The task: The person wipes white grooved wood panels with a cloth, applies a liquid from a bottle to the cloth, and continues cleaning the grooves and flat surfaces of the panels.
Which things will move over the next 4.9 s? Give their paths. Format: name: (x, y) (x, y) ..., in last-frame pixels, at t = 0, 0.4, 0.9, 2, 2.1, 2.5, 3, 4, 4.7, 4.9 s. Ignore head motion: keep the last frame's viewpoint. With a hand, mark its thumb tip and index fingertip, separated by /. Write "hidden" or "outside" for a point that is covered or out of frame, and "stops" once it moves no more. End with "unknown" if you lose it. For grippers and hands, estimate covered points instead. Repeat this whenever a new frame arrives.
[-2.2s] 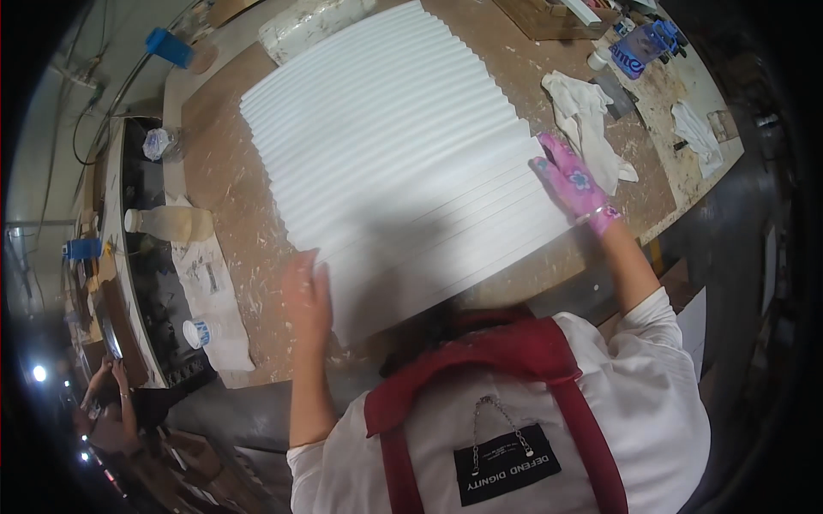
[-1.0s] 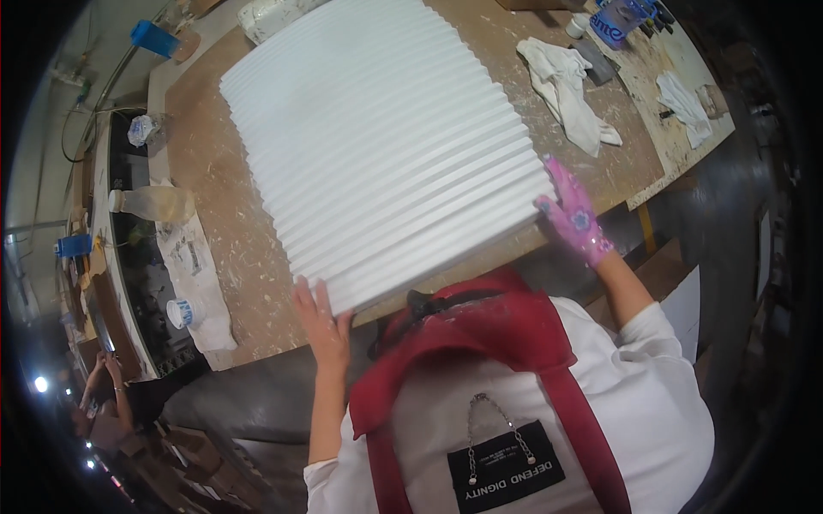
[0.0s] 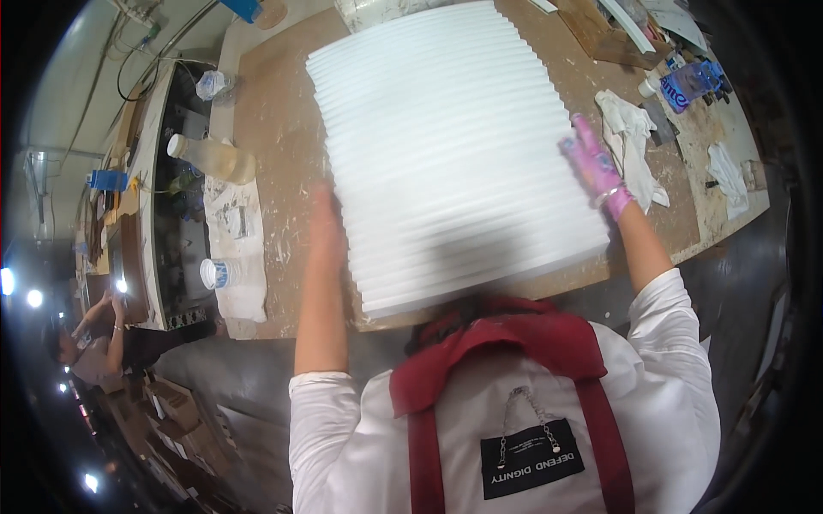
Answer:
white wiping cloth: (630, 141) (630, 141) (622, 134) (471, 34) (392, 67) (548, 24) (414, 103) (460, 130) stops
clear bottle of yellowish liquid: (213, 158) (213, 158) (213, 158) (213, 158) (213, 158) (213, 158) (214, 162) (378, 127) (364, 105) (361, 94)
left hand: (312, 191)/(313, 181) (346, 150)/(321, 128) (341, 122)/(325, 98) (369, 74)/(357, 55) (372, 72)/(361, 52) (343, 65)/(326, 45) (231, 162)/(201, 166) (355, 153)/(358, 104) (335, 123)/(354, 82) (331, 112)/(351, 75)
right hand: (563, 143)/(581, 121) (541, 118)/(550, 84) (619, 122)/(631, 103) (437, 46)/(443, 38) (419, 69)/(421, 58) (546, 25)/(544, 23) (436, 71)/(408, 80) (482, 82)/(439, 87) (489, 102)/(458, 102) (493, 100)/(462, 100)

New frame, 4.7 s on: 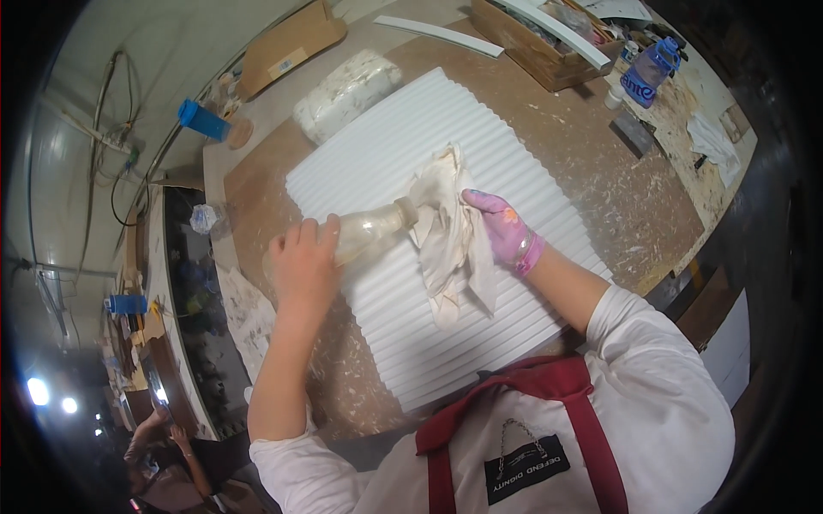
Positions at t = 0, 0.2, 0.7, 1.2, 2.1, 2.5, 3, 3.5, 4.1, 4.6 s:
white wiping cloth: (450, 231) (451, 230) (449, 232) (452, 228) (472, 179) (337, 101) (413, 92) (342, 144) (417, 81) (292, 163)
clear bottle of yellowish liquid: (350, 239) (343, 230) (365, 239) (357, 248) (222, 285) (230, 285) stops
left hand: (329, 259)/(333, 218) (322, 250)/(328, 211) (336, 259)/(348, 218) (333, 273)/(334, 230) (246, 278)/(223, 282) (288, 231)/(274, 222) (294, 179)/(297, 170) (293, 185)/(294, 177) (288, 186)/(289, 178) (267, 189)/(290, 172)
right hand: (465, 192)/(436, 202) (469, 189)/(439, 197) (468, 175)/(428, 188) (476, 166)/(434, 180) (493, 129)/(471, 135) (338, 112)/(334, 97) (437, 84)/(427, 83) (357, 140)/(353, 136) (420, 91)/(413, 86) (291, 193)/(289, 188)

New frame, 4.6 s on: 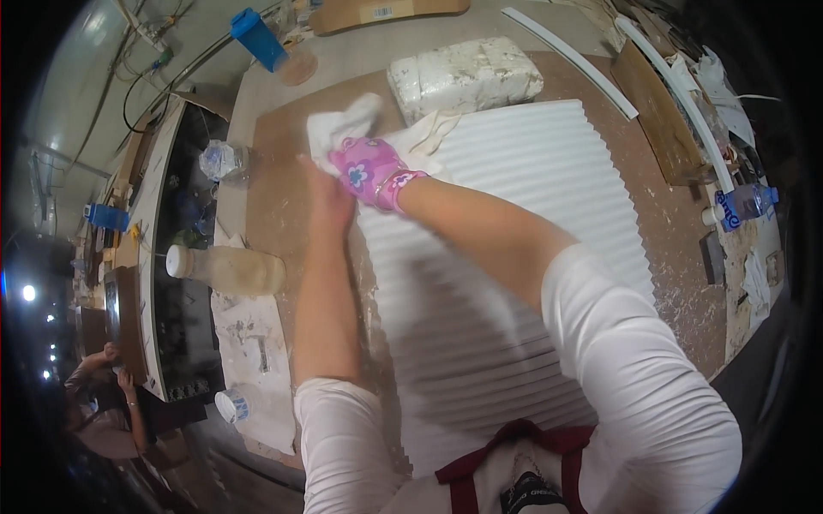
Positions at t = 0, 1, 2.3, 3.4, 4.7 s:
white wiping cloth: (360, 132) (593, 107) (439, 194) (372, 200) (366, 234)
left hand: (313, 152)/(348, 141) (371, 162)/(349, 146) (300, 207)/(334, 184) (377, 240)/(353, 215) (306, 249)/(336, 222)
right hand: (346, 170)/(344, 163) (601, 115)/(604, 116) (415, 226)/(406, 217) (375, 233)/(360, 221) (361, 294)/(348, 258)

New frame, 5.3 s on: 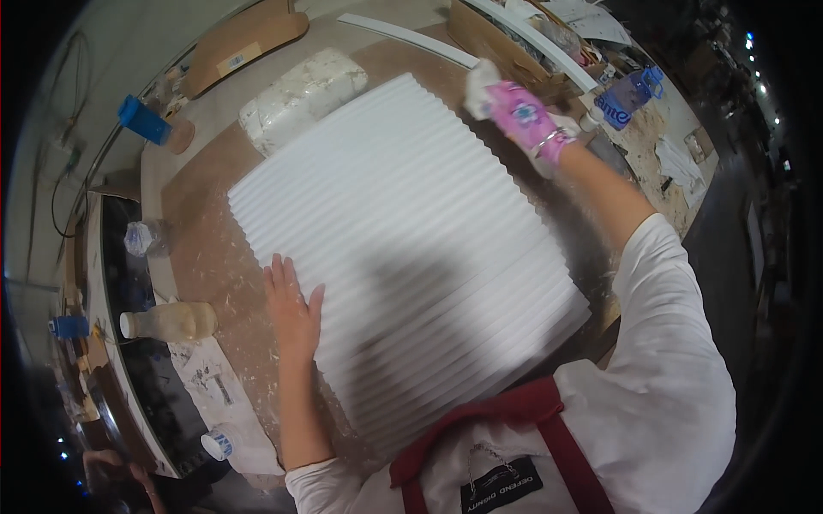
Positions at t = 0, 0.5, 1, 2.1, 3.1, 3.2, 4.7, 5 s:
white wiping cloth: (491, 96) (442, 160) (436, 175) (365, 247) (480, 192) (505, 181) (571, 168) (549, 184)
left hand: (317, 288)/(289, 262) (317, 282)/(290, 254) (272, 338)/(245, 318) (324, 347)/(278, 327) (334, 333)/(296, 310) (331, 334)/(294, 311) (423, 428)/(396, 391) (414, 426)/(396, 390)
right hand: (487, 107)/(485, 96) (439, 204)/(424, 172) (442, 216)/(431, 184) (379, 276)/(355, 266) (489, 228)/(479, 205) (511, 207)/(504, 186) (536, 190)/(532, 176) (557, 213)/(548, 199)

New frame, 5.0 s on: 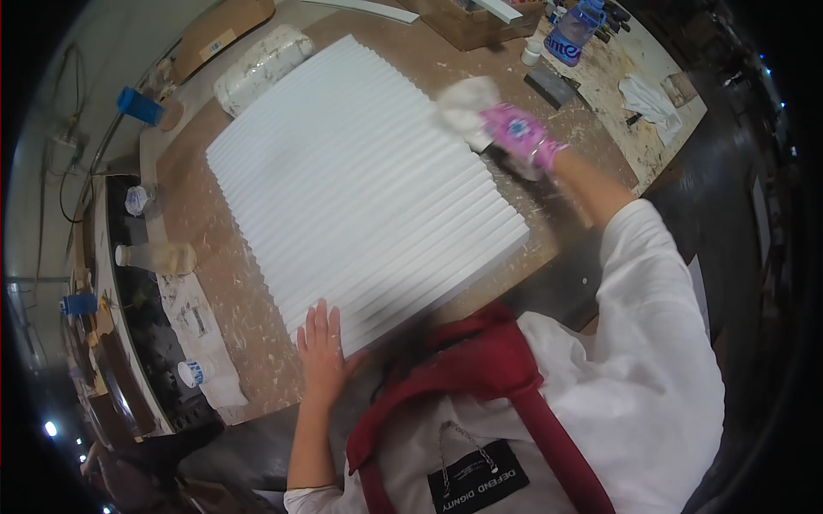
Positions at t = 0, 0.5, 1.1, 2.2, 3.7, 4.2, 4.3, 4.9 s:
white wiping cloth: (473, 109) (497, 102) (460, 99) (291, 306) (484, 195) (551, 146) (520, 131) (496, 123)
left hand: (357, 351)/(334, 308) (342, 219)/(333, 194) unknown
right hand: (484, 135)/(476, 125) (489, 125)/(489, 118) (414, 114)/(411, 102) (325, 326)/(295, 305) (508, 233)/(489, 203) (543, 162)/(537, 144) (513, 157)/(509, 142) (487, 142)/(479, 125)

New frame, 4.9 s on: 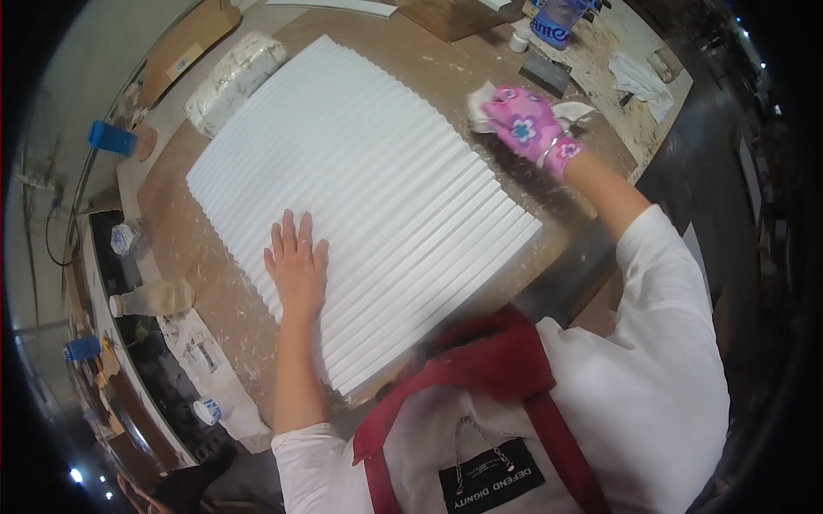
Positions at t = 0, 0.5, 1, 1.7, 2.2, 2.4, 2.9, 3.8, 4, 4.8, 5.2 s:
bunch of white grooved wood panels: (352, 206) (352, 206) (352, 206) (344, 206) (335, 212) (315, 205) stops
white wiping cloth: (495, 113) (444, 94) (496, 69) (510, 86) stops
small flat metal scraper: (202, 359) (202, 359) (202, 359) (202, 359) (202, 359) (202, 359) (202, 359) (204, 353) (204, 368) (203, 390) (193, 394)
right hand: (486, 134)/(476, 115) (442, 130)/(454, 122) (482, 93)/(476, 69) (433, 127)/(440, 103) (411, 145)/(399, 113) (355, 267)/(328, 237) (221, 338)/(211, 332) (202, 350)/(211, 353) (201, 360)/(210, 371) (204, 389)/(205, 385) (202, 395)/(187, 389)

